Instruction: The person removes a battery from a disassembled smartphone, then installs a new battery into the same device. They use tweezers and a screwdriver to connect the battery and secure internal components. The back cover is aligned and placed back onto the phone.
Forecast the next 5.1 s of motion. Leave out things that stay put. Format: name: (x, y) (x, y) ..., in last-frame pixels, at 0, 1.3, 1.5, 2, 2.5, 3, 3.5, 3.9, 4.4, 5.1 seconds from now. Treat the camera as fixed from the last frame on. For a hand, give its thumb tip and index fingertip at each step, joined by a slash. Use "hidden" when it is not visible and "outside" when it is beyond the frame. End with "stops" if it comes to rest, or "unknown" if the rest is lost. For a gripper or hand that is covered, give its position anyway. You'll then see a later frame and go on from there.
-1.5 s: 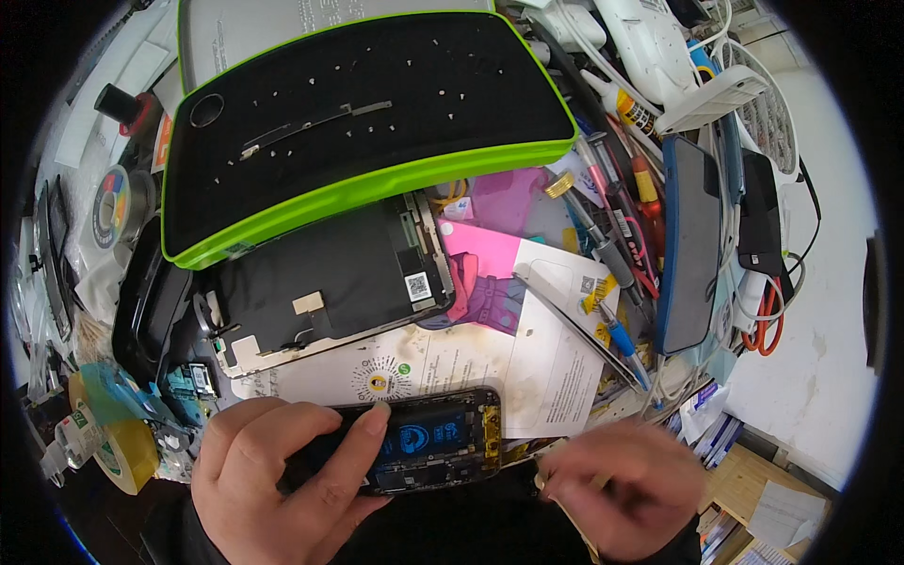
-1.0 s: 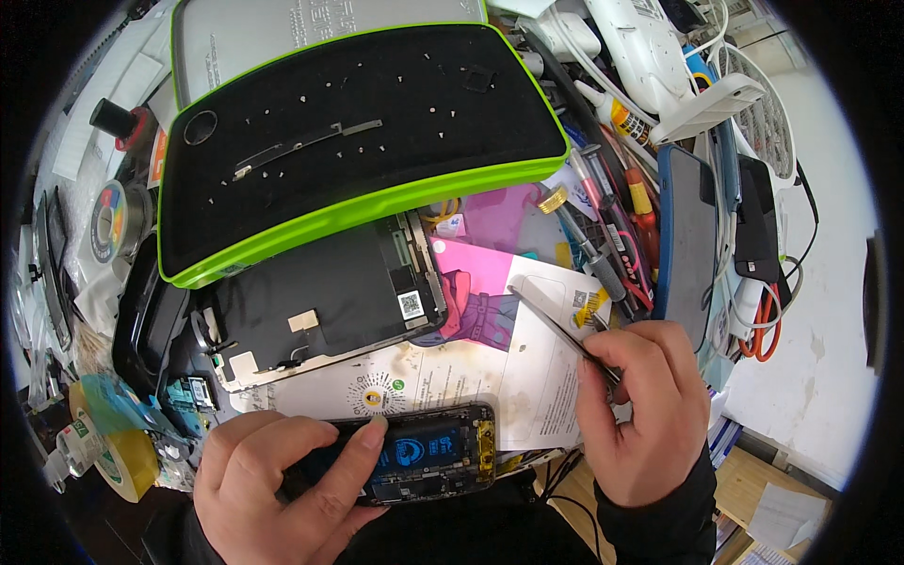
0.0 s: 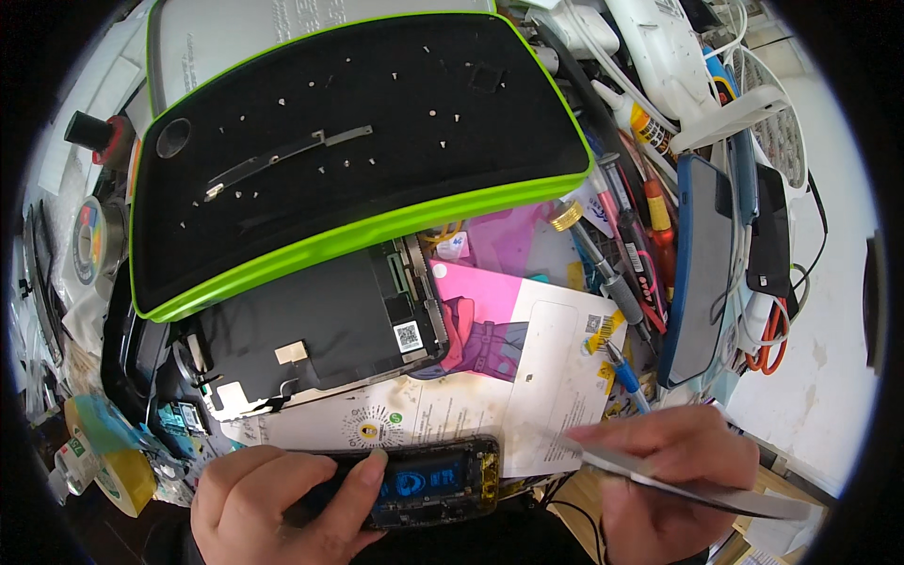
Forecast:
metal tweezers: (678, 487) (578, 513) (581, 510) (589, 507) (589, 504) (589, 507) (588, 494) (597, 489) stops
left hand: (359, 528)/(377, 466) (360, 526)/(382, 470) (359, 525)/(379, 469) (360, 520)/(380, 467) (361, 514)/(387, 469) (368, 536)/(350, 500) (339, 533)/(245, 464) (402, 490)/(374, 404) (419, 494)/(406, 414) (425, 491)/(408, 457)
right hand: (599, 474)/(638, 455) (515, 493)/(547, 486) (510, 490)/(546, 484) (510, 485)/(545, 477) (514, 482)/(546, 472) (506, 483)/(550, 472) (525, 470)/(561, 454) (512, 470)/(548, 457) (514, 464)/(553, 449) (509, 468)/(557, 452)

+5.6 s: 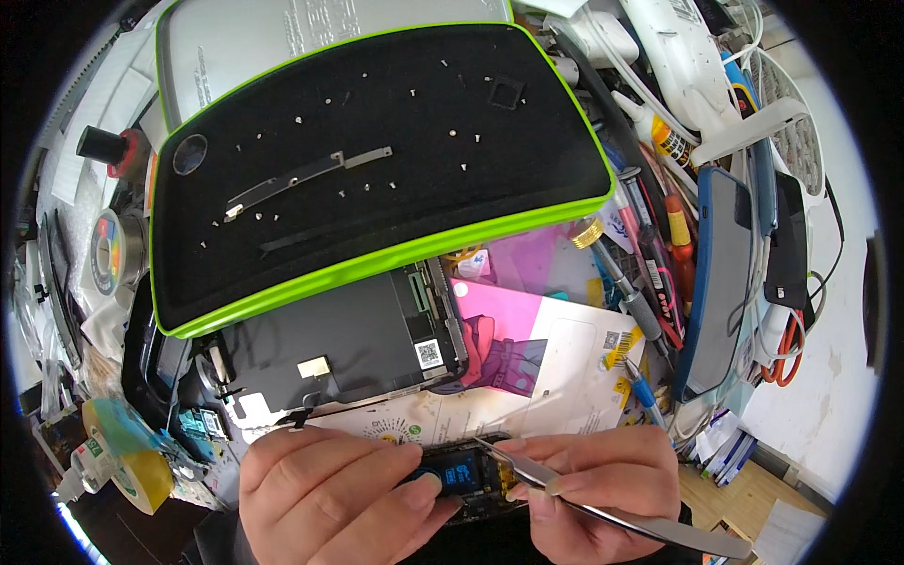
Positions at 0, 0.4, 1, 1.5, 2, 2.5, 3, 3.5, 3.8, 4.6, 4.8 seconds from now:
opened smartphone with blue-printed battery: (403, 484) (403, 484) (396, 479) (396, 479) (396, 479) (403, 454) (396, 467) (392, 462) (389, 462) (392, 462) (384, 459)
metal tweezers: (605, 508) (620, 517) (669, 555) (610, 506) (599, 504) (594, 511) (587, 524) (462, 536) (455, 550) (711, 519) (644, 460)
left hand: (439, 498)/(422, 484) (439, 502)/(422, 479) outside/(324, 543) (265, 537)/(280, 489) (332, 554)/(292, 529) (390, 530)/(345, 548) (447, 553)/(372, 515) (453, 544)/(368, 474) (443, 533)/(370, 471) (494, 531)/(456, 477) (483, 525)/(436, 465)
right hand: (534, 482)/(564, 471) (554, 498)/(592, 487) (681, 557)/(659, 515) (570, 507)/(577, 445) (556, 520)/(558, 452) (538, 514)/(548, 491) (531, 523)/(543, 505) (474, 525)/(491, 523) (467, 518)/(480, 523) (712, 520)/(665, 472) (610, 461)/(622, 434)

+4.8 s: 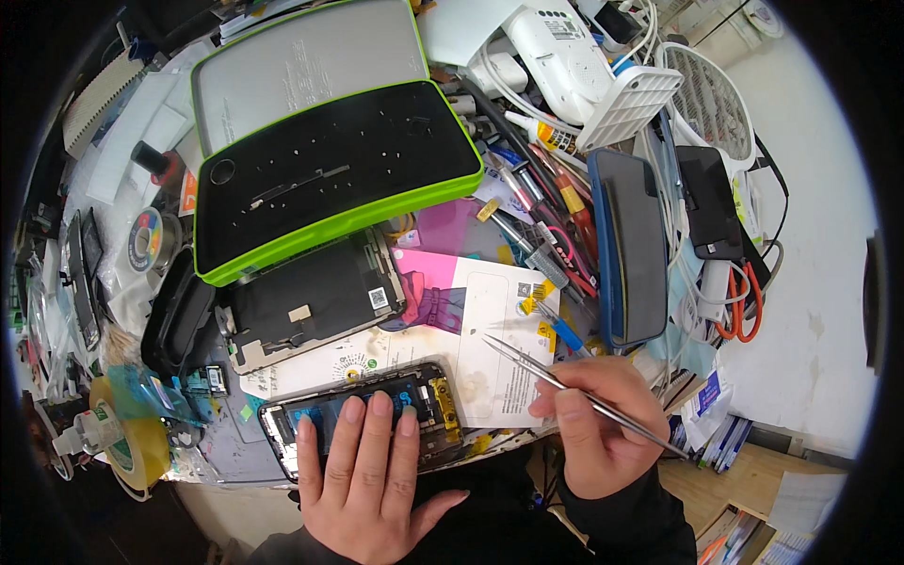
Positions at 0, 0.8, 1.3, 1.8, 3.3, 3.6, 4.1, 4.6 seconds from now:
metal tweezers: (586, 397) (577, 386) (578, 381) (555, 427) (484, 455) stops
left hand: (456, 493)/(402, 417) (451, 488)/(405, 416) (443, 495)/(393, 422) (452, 487)/(408, 416) (462, 474)/(409, 407) (461, 480)/(401, 412) stops
right hand: (554, 401)/(559, 374) (559, 386)/(549, 363) (575, 373)/(559, 354) (544, 433)/(535, 414) (480, 474)/(453, 462) stops

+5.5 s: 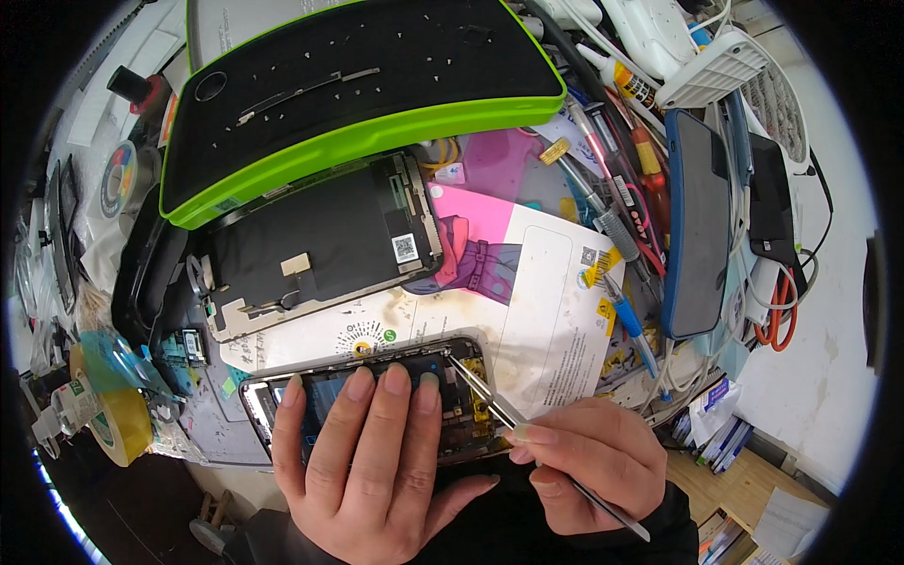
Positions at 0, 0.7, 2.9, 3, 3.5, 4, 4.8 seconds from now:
metal tweezers: (545, 449) (544, 444) (554, 437) (553, 438) (666, 486) (570, 283) (577, 285)
gray precision screwdriver with gold cap: (603, 213) (603, 213) (603, 213) (603, 213) (603, 213) (603, 213) (699, 145)
right hand: (511, 474)/(524, 432) (520, 463)/(514, 440) (516, 469)/(531, 413) (515, 469)/(531, 413) (649, 481)/(620, 451) (583, 331)/(588, 278) (675, 174)/(704, 156)

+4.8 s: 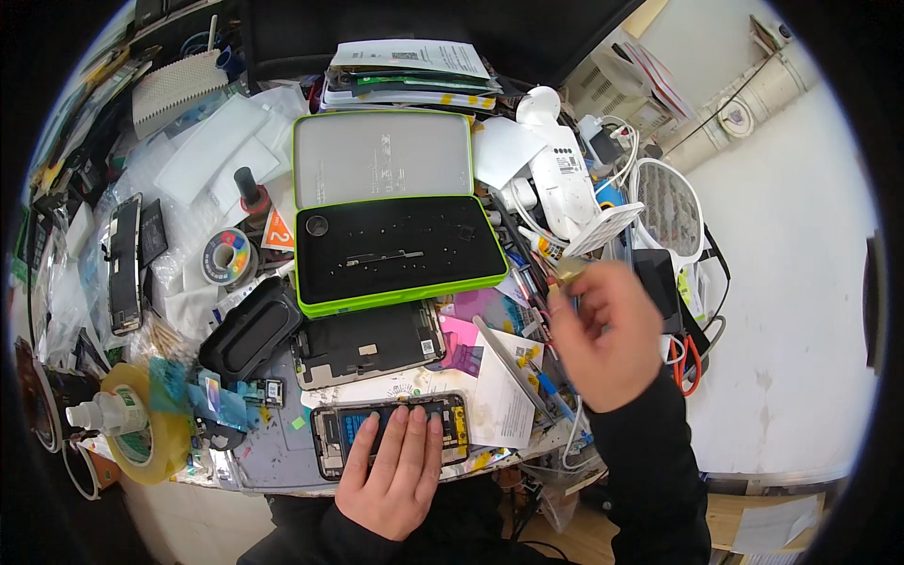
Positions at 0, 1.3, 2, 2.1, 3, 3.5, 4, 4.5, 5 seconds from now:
gray precision screwdriver with gold cap: (565, 287) (511, 234) (526, 414) (515, 426) (487, 446) (488, 447) (498, 444) (512, 417) (508, 415)
right hand: (555, 302)/(570, 290) (519, 228)/(523, 200) (558, 416)/(571, 383) (545, 432)/(565, 404) (500, 465)/(527, 451) (501, 464)/(526, 451) (519, 461)/(542, 446) (526, 435)/(531, 423) (520, 431)/(525, 421)

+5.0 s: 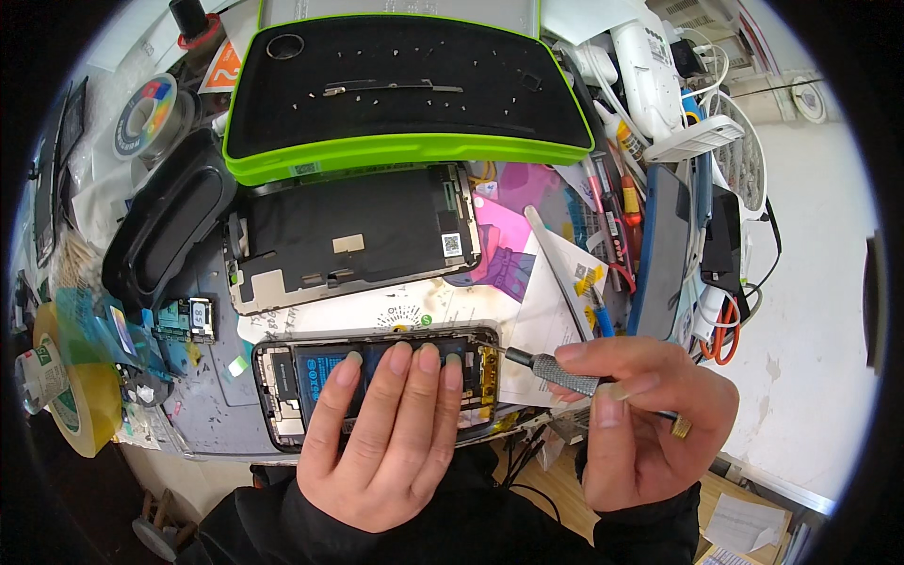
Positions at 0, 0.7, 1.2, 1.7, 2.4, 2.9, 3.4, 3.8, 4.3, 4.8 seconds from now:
gray precision screwdriver with gold cap: (579, 383) (518, 372) (518, 370) (546, 374) (559, 371) (567, 372) (558, 360) (546, 365) (533, 367) (538, 374)
left hand: (428, 415)/(443, 373) (437, 411)/(460, 364) stops
right hand: (585, 404)/(602, 395) (557, 403)/(538, 388) (535, 420)/(517, 385) (574, 411)/(584, 367) (597, 390)/(619, 372) (594, 409)/(631, 382) (592, 378)/(624, 365) (596, 391)/(619, 377) (591, 393)/(605, 374) (586, 398)/(610, 385)

